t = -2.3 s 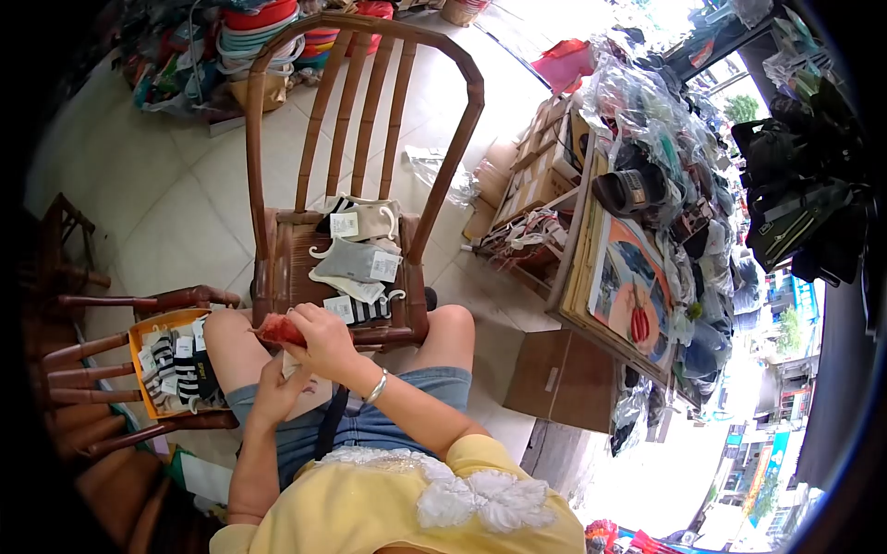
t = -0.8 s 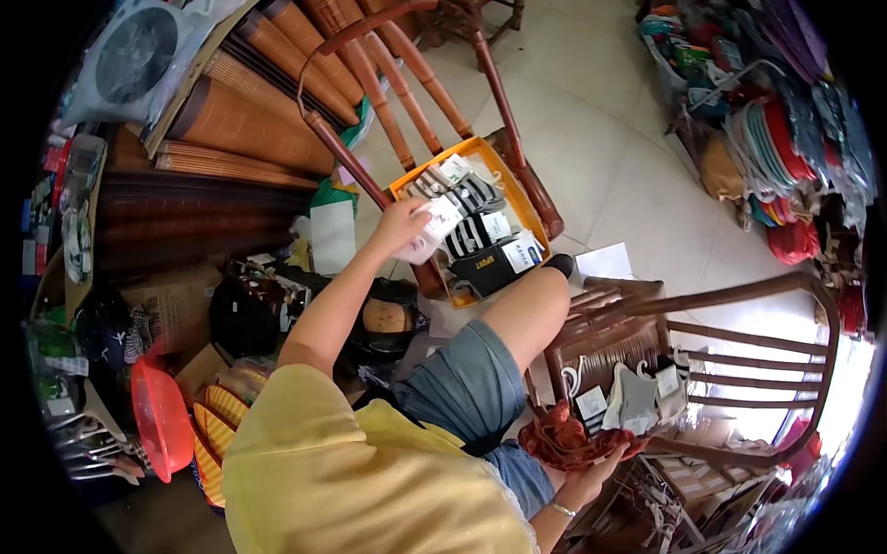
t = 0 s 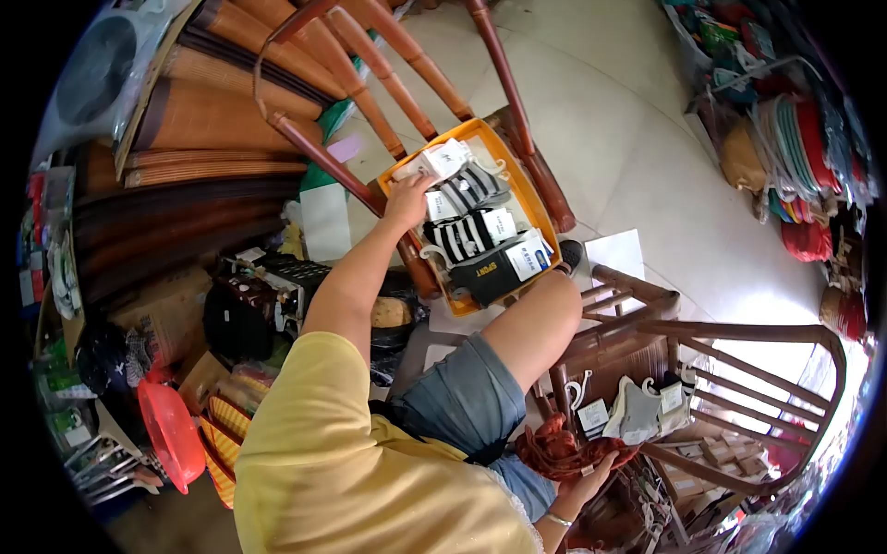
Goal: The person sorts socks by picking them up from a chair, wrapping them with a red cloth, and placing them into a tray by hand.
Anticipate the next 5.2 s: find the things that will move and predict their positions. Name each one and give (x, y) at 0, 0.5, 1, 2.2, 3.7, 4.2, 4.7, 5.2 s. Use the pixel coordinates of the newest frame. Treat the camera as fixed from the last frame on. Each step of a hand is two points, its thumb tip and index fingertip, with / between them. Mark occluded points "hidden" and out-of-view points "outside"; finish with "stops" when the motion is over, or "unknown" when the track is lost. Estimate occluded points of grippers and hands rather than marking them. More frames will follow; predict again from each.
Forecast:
red cloth: (565, 452) (564, 470) (558, 501) (609, 516) (597, 518) (609, 502) (621, 501) (602, 505)
grey sock pair: (640, 413) (640, 413) (639, 420) (599, 476) (534, 467) (567, 477) (556, 470) (611, 420)
left hand: (424, 194)/(432, 177) (591, 327)/(602, 321) (639, 409)/(656, 392) (593, 495)/(614, 479) (603, 454)/(618, 444) (617, 469)/(615, 468) (605, 463)/(621, 454) (611, 427)/(622, 420)
right hand: (615, 454)/(599, 447) (605, 481)/(599, 469) (585, 517)/(585, 502) (625, 525)/(628, 512) (618, 508)/(637, 495) (600, 505)/(622, 491) (602, 508)/(630, 486) (575, 502)/(615, 506)

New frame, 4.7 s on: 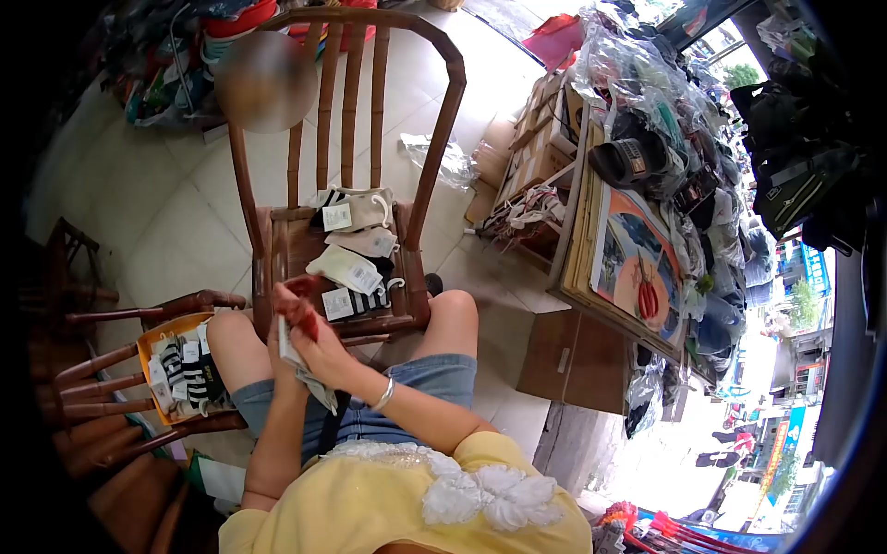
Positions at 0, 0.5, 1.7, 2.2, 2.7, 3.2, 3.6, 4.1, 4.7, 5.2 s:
red cloth: (304, 307) (286, 334) (311, 309) (326, 333) (309, 345) (338, 344) (334, 348) (320, 337) (396, 361) (404, 337)
grey sock pair: (305, 367) (273, 305) (274, 316) (273, 326) (233, 335) (158, 403) (161, 369) (157, 359) (168, 366) (168, 366)
black-and-white striped sock pair: (356, 301) (356, 301) (356, 301) (356, 301) (356, 301) (356, 301) (356, 301) (356, 301) (364, 302) (337, 307)
left hand: (289, 319)/(292, 298) (261, 310)/(271, 294) (263, 319)/(272, 305) (279, 336)/(281, 321) (234, 332)/(234, 323) (159, 411)/(150, 407) (165, 385)/(157, 377) (172, 366)/(164, 356) (335, 308)/(335, 295) (342, 305)/(342, 296)
right hand: (289, 335)/(280, 300) (286, 363)/(265, 325) (303, 312)/(298, 285) (321, 289)/(319, 279) (346, 300)/(331, 306) (361, 299)/(345, 301) (353, 300)/(343, 301) (355, 294)/(342, 291) (399, 353)/(413, 327) (399, 338)/(410, 321)

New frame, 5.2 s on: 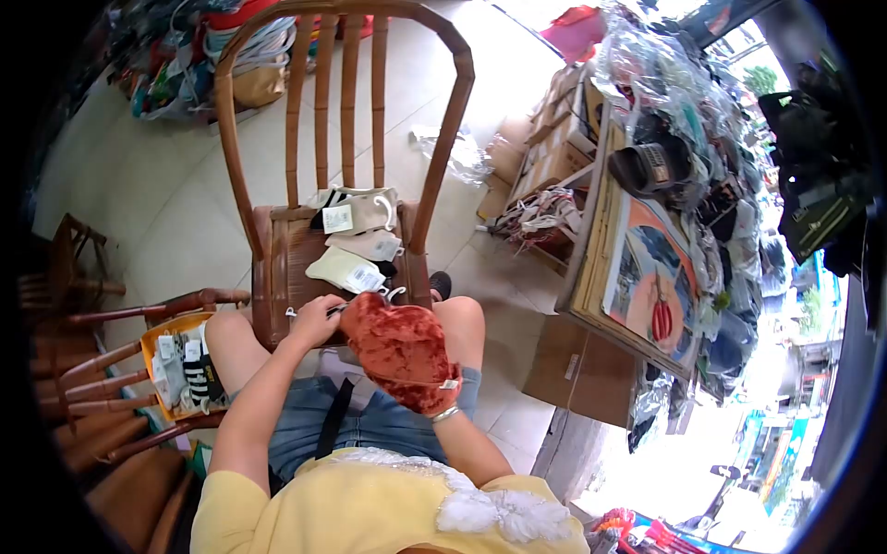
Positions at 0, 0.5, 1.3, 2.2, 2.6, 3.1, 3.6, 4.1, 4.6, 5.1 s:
red cloth: (402, 352) (334, 325) (336, 332) (360, 316) (306, 351) (294, 369) (319, 336) (321, 355) (318, 389) (335, 377)
black-and-white striped sock pair: (338, 310) hidden hidden (326, 354) (321, 359) (315, 366) (309, 372) (254, 339) (301, 319) (288, 315)
left hand: (340, 314)/(341, 303) (340, 344)/(337, 323) (333, 355)/(331, 331) (305, 356)/(309, 342) (281, 305)/(288, 293) (294, 324)/(310, 322) (274, 318)/(293, 327) (215, 293)/(228, 299) (252, 306)/(279, 302) (269, 326)/(273, 304)
right hand: (396, 353)/(409, 334) (332, 328)/(335, 299) (340, 300)/(353, 281) (372, 280)/(338, 295) (311, 367)/(304, 336) (294, 314)/(291, 288) (314, 324)/(302, 314) (332, 334)/(318, 328) (312, 351)/(301, 339) (349, 335)/(335, 333)

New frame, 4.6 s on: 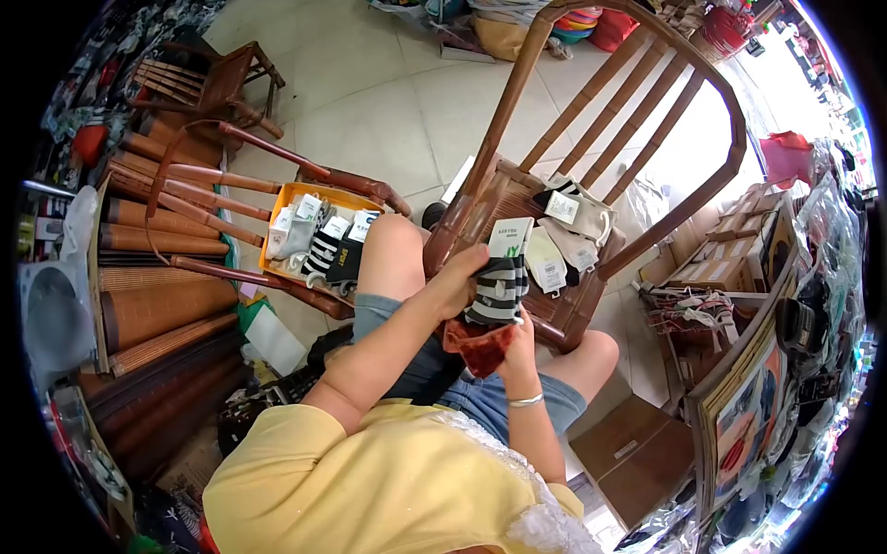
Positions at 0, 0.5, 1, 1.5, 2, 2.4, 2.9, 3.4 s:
red cloth: (481, 345) (499, 343) (529, 305) (524, 314) (513, 326) (495, 313) (513, 309) (551, 369)
black-and-white striped sock pair: (500, 274) (491, 264) (484, 270) (398, 255) (264, 241) (273, 228) stops
left hand: (479, 238)/(502, 250) (486, 266)/(495, 248) (476, 267)/(489, 259) (395, 264)/(395, 238) (259, 234)/(257, 226) (283, 237)/(280, 224) (296, 248)/(286, 234) (327, 251)/(317, 242)
right hand: (501, 310)/(496, 294) (540, 317)/(527, 307) (555, 271)/(554, 265) (561, 277)/(561, 271) (549, 297)/(557, 295) (533, 286)/(534, 287) (552, 288)/(549, 289) (568, 361)/(583, 349)

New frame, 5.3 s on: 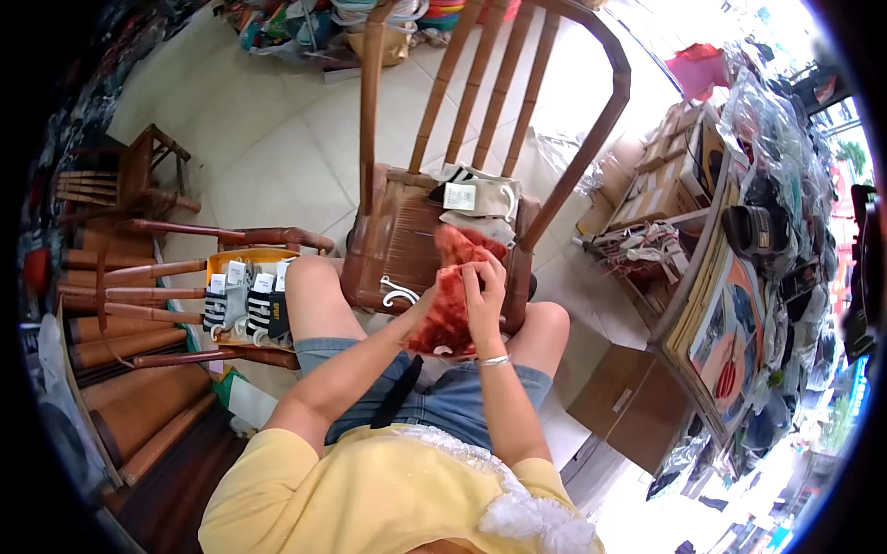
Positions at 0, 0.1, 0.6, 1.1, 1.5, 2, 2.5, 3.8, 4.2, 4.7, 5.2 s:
red cloth: (453, 299) (434, 310) (433, 300) (459, 276) (452, 302) (465, 331) (409, 307) (445, 289) (445, 282) (450, 283) (442, 296)
cream sock pair with cartoon print: hidden hidden (432, 358) (432, 332) (397, 256) (387, 255) (393, 255) (398, 299) (400, 314) (385, 323) (384, 347)
left hand: (474, 315)/(478, 280) (458, 325)/(459, 280) (437, 315)/(438, 288) (426, 315)/(433, 294) (379, 258)/(397, 251) (365, 257)/(372, 242) (377, 257)/(373, 239) (389, 308)/(395, 280) (392, 329)/(395, 289) (382, 318)/(390, 302) (386, 338)/(393, 329)
right hand: (464, 272)/(469, 264) (458, 256)/(457, 259) (445, 284)/(454, 267) (475, 265)/(475, 259) (412, 341)/(416, 329) (408, 325)/(413, 312) (415, 322)/(416, 310) (463, 252)/(458, 251) (448, 237)/(438, 238) (462, 238)/(451, 234) (472, 251)/(461, 253)

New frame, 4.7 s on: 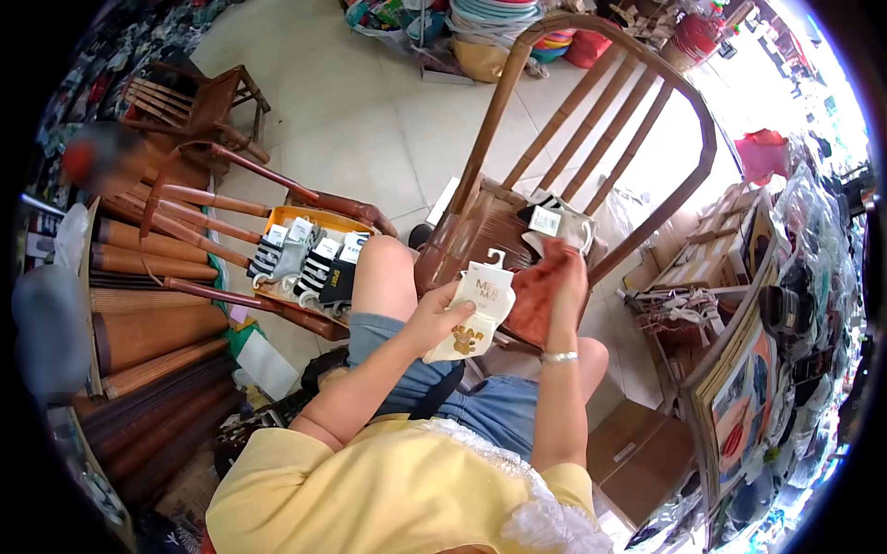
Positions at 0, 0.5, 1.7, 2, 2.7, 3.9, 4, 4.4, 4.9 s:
red cloth: (538, 292) (530, 301) (513, 336) (502, 331) (552, 344) (564, 343) (571, 341) (544, 285) (544, 313)
cream sock pair with cartoon print: (473, 313) (463, 335) (309, 261) (308, 258) (319, 263) stops
beige sock pair: (560, 226) (560, 226) (560, 226) (560, 226) (560, 226) (533, 243) (519, 259) (514, 264) (499, 254)
left hand: (475, 306)/(485, 294) (471, 326)/(477, 320) (306, 266)/(298, 255) (316, 276)/(303, 255) (424, 283)/(427, 272) (534, 238)/(542, 232) (520, 255)/(530, 245) (502, 269)/(522, 273) (486, 263)/(511, 261)
right hand: (559, 255)/(549, 249) (568, 268)/(556, 267) (545, 306)/(548, 311) (535, 303)/(526, 316) (605, 326)/(596, 324) (617, 333)/(606, 324) (622, 334)/(609, 321) (493, 315)/(502, 292) (513, 307)/(526, 281)

